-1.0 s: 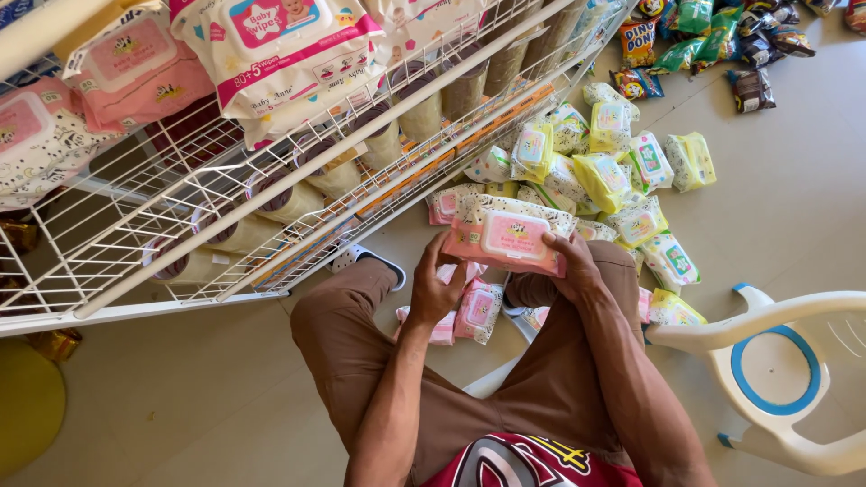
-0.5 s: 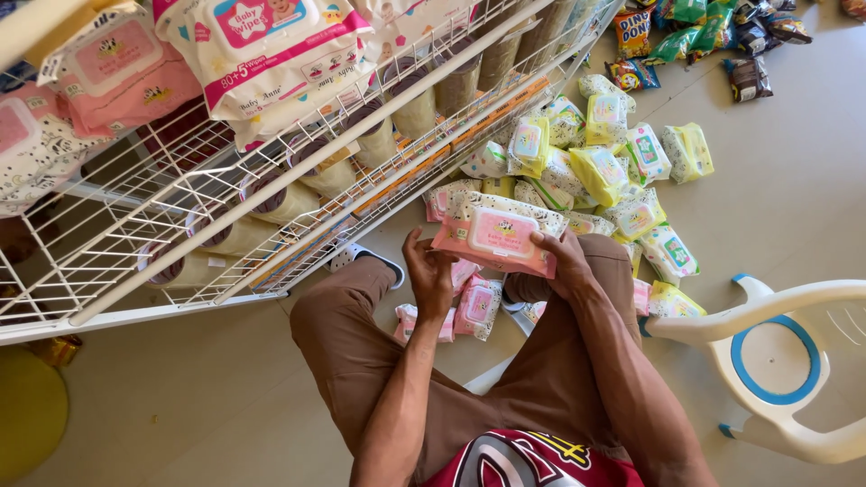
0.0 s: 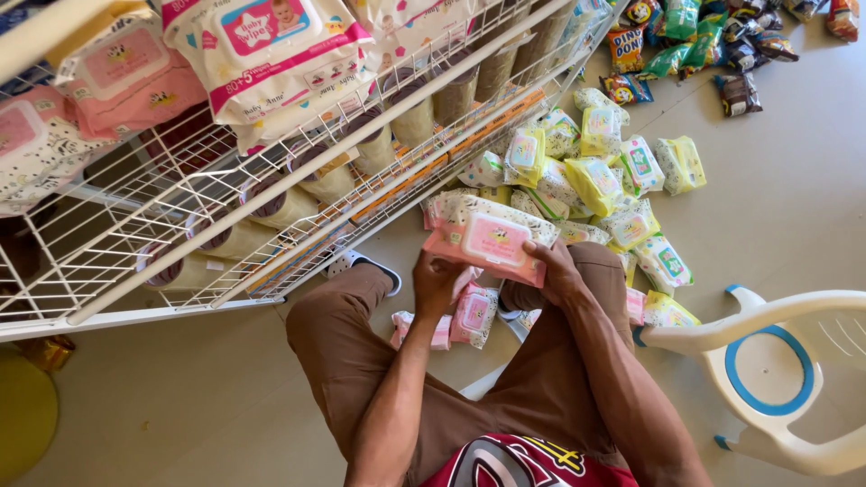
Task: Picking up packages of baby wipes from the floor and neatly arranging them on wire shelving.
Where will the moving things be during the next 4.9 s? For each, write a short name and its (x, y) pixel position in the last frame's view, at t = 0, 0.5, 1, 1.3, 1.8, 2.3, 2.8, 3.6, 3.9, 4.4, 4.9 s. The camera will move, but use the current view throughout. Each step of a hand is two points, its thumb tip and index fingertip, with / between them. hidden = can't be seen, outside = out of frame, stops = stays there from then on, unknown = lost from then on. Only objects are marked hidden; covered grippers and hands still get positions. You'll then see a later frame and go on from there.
pink and white baby wipes pack: (490, 238) (490, 242) (376, 211) (275, 191) (54, 141) (110, 188) (93, 192) (68, 202) stops
pink and white baby wipes pack: (441, 207) (441, 207) (441, 207) (441, 207) (441, 207) (441, 207) (441, 207) (441, 207) (441, 207) (441, 207) (448, 230)
left hand: (465, 262)/(454, 249) (410, 261)/(439, 236) (349, 240)/(337, 202) (244, 224)/(232, 187) outside/(3, 143) (62, 193)/(13, 199) (70, 198)/(25, 211) (394, 195)/(391, 191) (469, 209)/(468, 210) (439, 260)/(424, 258) (438, 226)/(428, 231)
right hand: (525, 244)/(510, 228) (532, 241)/(515, 219) (417, 204)/(410, 171) (316, 201)/(317, 151) (92, 117)/(119, 100) (157, 174)/(178, 172) (153, 182)/(152, 175) (481, 150)/(472, 141) (539, 164)/(531, 158) (490, 221)/(484, 225) (470, 237)/(470, 227)

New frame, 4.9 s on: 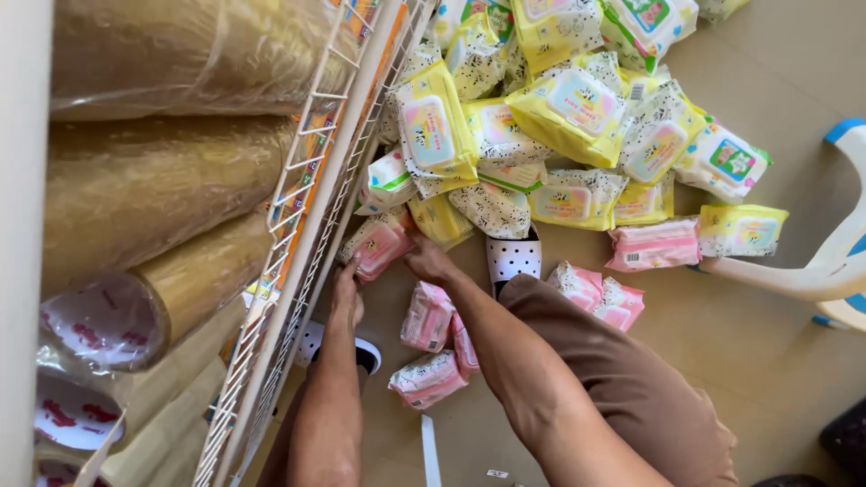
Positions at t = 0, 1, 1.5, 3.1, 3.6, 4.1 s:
pink and white baby wipes pack: (376, 245) (357, 303) (331, 441) outside outside outside
left hand: (359, 253)/(357, 248) (328, 332)/(345, 306) (292, 482)/(314, 420) outside unknown
right hand: (402, 256)/(399, 232) (412, 290)/(381, 269) outside outside outside outside

